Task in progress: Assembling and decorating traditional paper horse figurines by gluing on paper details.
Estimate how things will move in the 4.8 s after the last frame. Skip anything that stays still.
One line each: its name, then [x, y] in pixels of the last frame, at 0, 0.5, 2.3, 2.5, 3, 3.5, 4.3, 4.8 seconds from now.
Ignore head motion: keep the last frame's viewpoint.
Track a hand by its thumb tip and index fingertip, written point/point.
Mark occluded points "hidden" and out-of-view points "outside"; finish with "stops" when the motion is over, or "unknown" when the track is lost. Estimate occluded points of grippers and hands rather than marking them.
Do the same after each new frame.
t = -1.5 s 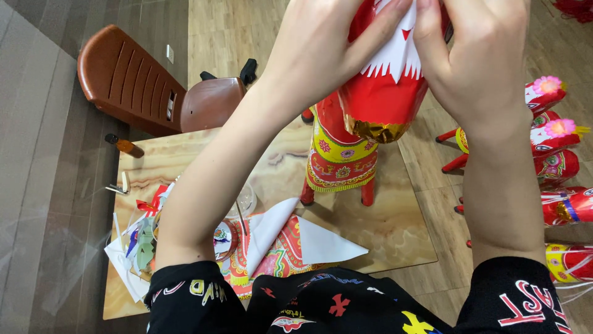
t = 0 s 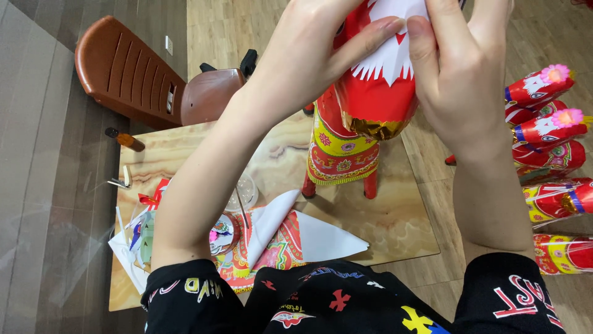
white fringed paper cutout: [391, 51] [395, 49] [385, 55] [382, 56] [372, 63] hidden hidden [384, 9]
thin wooden glue brush: [241, 206] [241, 206] [241, 206] [241, 206] [232, 215] [229, 217] [265, 203] [330, 144]
right hand: [422, 37]/outside [425, 46]/outside [428, 66]/[416, 39] [419, 91]/[412, 54] [377, 115]/[372, 88] [343, 214]/[334, 206] [270, 207]/[259, 201] unknown

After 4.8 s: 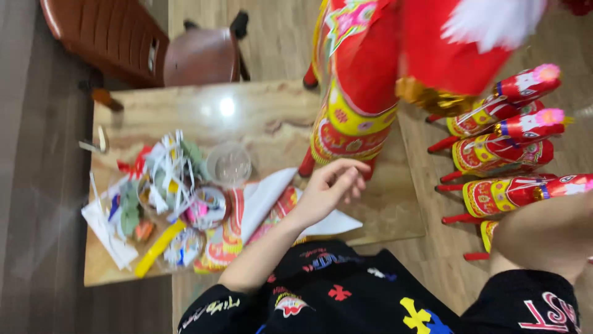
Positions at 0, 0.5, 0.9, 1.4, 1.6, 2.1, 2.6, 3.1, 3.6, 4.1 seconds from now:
thin wooden glue brush: [353, 143] outside outside [405, 111] [339, 135] [231, 175] [239, 158] stops
pink paper flower: [196, 212] [196, 212] [196, 212] [196, 212] [196, 212] [196, 212] [196, 212] [195, 187] [189, 196] [189, 197]
left hand: [355, 173]/[367, 173] [367, 131]/[378, 100] [366, 132]/[378, 100] [354, 141]/[373, 113] [297, 172]/[309, 153] [267, 208]/[274, 201] [211, 208]/[208, 204] [203, 190]/[203, 194] [203, 191]/[202, 200] [198, 202]/[199, 206]

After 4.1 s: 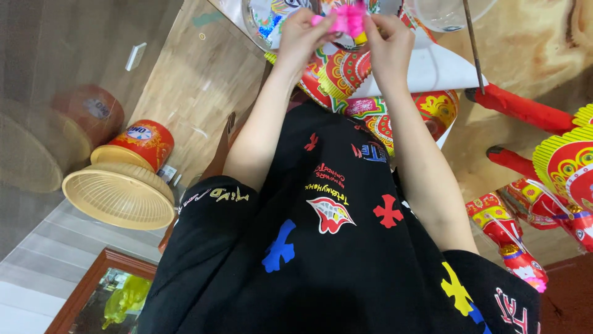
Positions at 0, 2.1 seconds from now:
right hand: [365, 19]/[365, 19] outside

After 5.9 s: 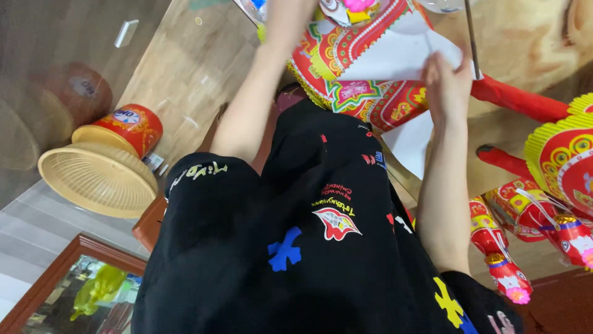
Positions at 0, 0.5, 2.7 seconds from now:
thin wooden glue brush: [473, 39] [493, 41] hidden
right hand: [442, 57]/[454, 47] [482, 20]/[466, 25] outside

